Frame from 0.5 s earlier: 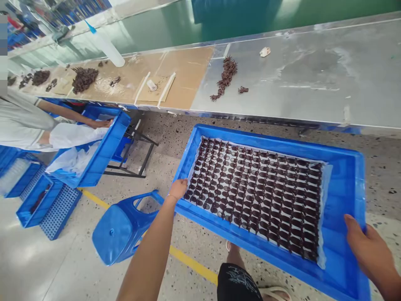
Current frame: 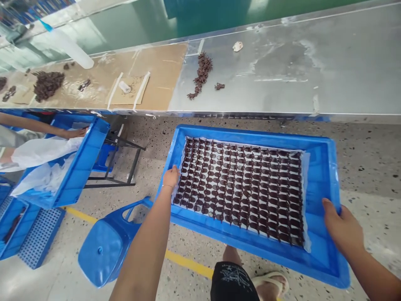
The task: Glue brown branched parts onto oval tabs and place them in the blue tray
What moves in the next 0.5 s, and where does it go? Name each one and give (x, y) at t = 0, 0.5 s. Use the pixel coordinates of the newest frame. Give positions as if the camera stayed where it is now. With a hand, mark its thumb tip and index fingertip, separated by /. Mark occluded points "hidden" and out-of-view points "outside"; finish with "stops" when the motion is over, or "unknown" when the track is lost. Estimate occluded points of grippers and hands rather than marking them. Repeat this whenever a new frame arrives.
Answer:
left hand: (181, 168)/(180, 171) (179, 150)/(182, 156)

